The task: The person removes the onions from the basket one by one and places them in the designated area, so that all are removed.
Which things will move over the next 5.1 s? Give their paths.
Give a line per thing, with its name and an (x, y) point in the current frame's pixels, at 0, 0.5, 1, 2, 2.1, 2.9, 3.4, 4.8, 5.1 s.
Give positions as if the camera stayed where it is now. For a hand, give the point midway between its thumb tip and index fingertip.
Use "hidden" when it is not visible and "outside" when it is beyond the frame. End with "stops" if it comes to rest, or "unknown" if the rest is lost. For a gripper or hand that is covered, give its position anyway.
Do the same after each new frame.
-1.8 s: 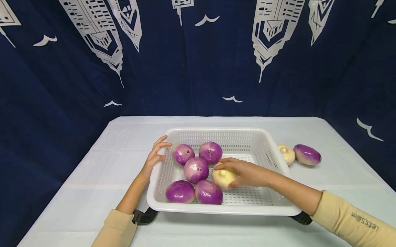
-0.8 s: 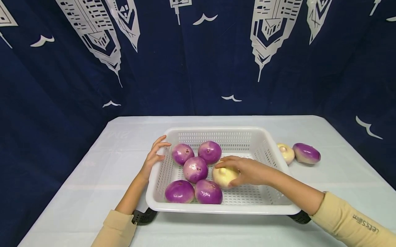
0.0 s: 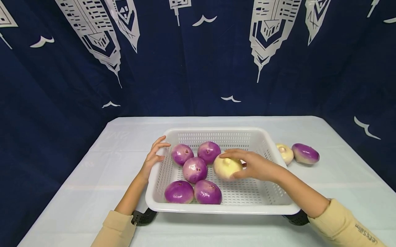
large pale yellow onion: (228, 167) (232, 161) (242, 155) (282, 145) (286, 145) (320, 140) (332, 143) (331, 157) (333, 157)
right hand: (230, 168) (235, 161) (247, 155) (290, 146) (292, 145) (329, 139) (340, 142) (340, 153) (342, 152)

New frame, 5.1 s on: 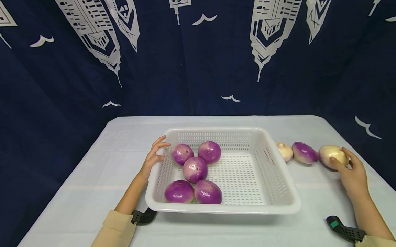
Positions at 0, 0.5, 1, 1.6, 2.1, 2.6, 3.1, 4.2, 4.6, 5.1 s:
right hand: (343, 152) (344, 148) (338, 141) (327, 137) (310, 139) (283, 148) (257, 154) (208, 171) (205, 170) (203, 178)

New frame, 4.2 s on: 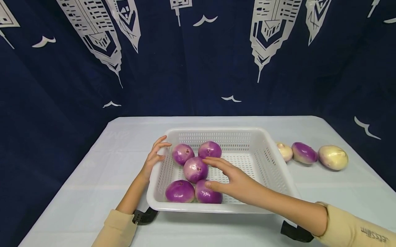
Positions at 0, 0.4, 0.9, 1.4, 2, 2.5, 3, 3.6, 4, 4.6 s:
purple onion: (209, 193) (209, 193) (209, 193) (209, 193) (208, 192) (207, 190) (209, 184) (213, 170) (219, 163) (233, 160)
right hand: (208, 171) (206, 169) (204, 178) (203, 186) (205, 190) (204, 189) (206, 184) (210, 169) (218, 163) (231, 162)

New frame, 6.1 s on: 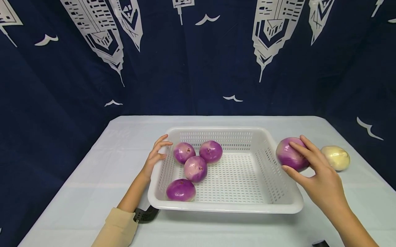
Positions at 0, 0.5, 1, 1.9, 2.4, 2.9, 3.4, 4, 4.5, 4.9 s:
purple onion: (293, 154) (309, 155) (301, 162) (295, 168) (294, 168) (289, 170) stops
right hand: (292, 156) (308, 152) (300, 157) (295, 165) (294, 166) (296, 164) (299, 161) (305, 158) (307, 156) (314, 152)

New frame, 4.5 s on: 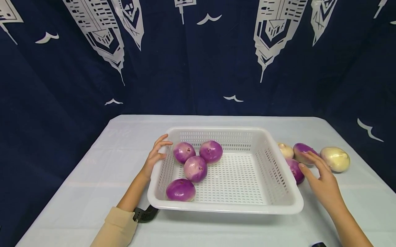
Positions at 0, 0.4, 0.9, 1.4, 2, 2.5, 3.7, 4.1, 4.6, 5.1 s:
right hand: (307, 158) (314, 154) (314, 149) (300, 141) (278, 130) (254, 120) (211, 135) (211, 145) (210, 154) (211, 155)

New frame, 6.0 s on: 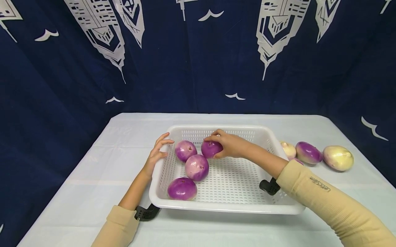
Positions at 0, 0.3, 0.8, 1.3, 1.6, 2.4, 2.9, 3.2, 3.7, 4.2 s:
purple onion: (212, 148) (213, 141) (219, 133) (229, 125) (238, 120) (281, 121) (305, 129) (317, 139) (324, 151) (325, 161)
right hand: (214, 150) (215, 144) (221, 135) (232, 127) (242, 122) (286, 120) (312, 128) (324, 136) (332, 148) (332, 158)

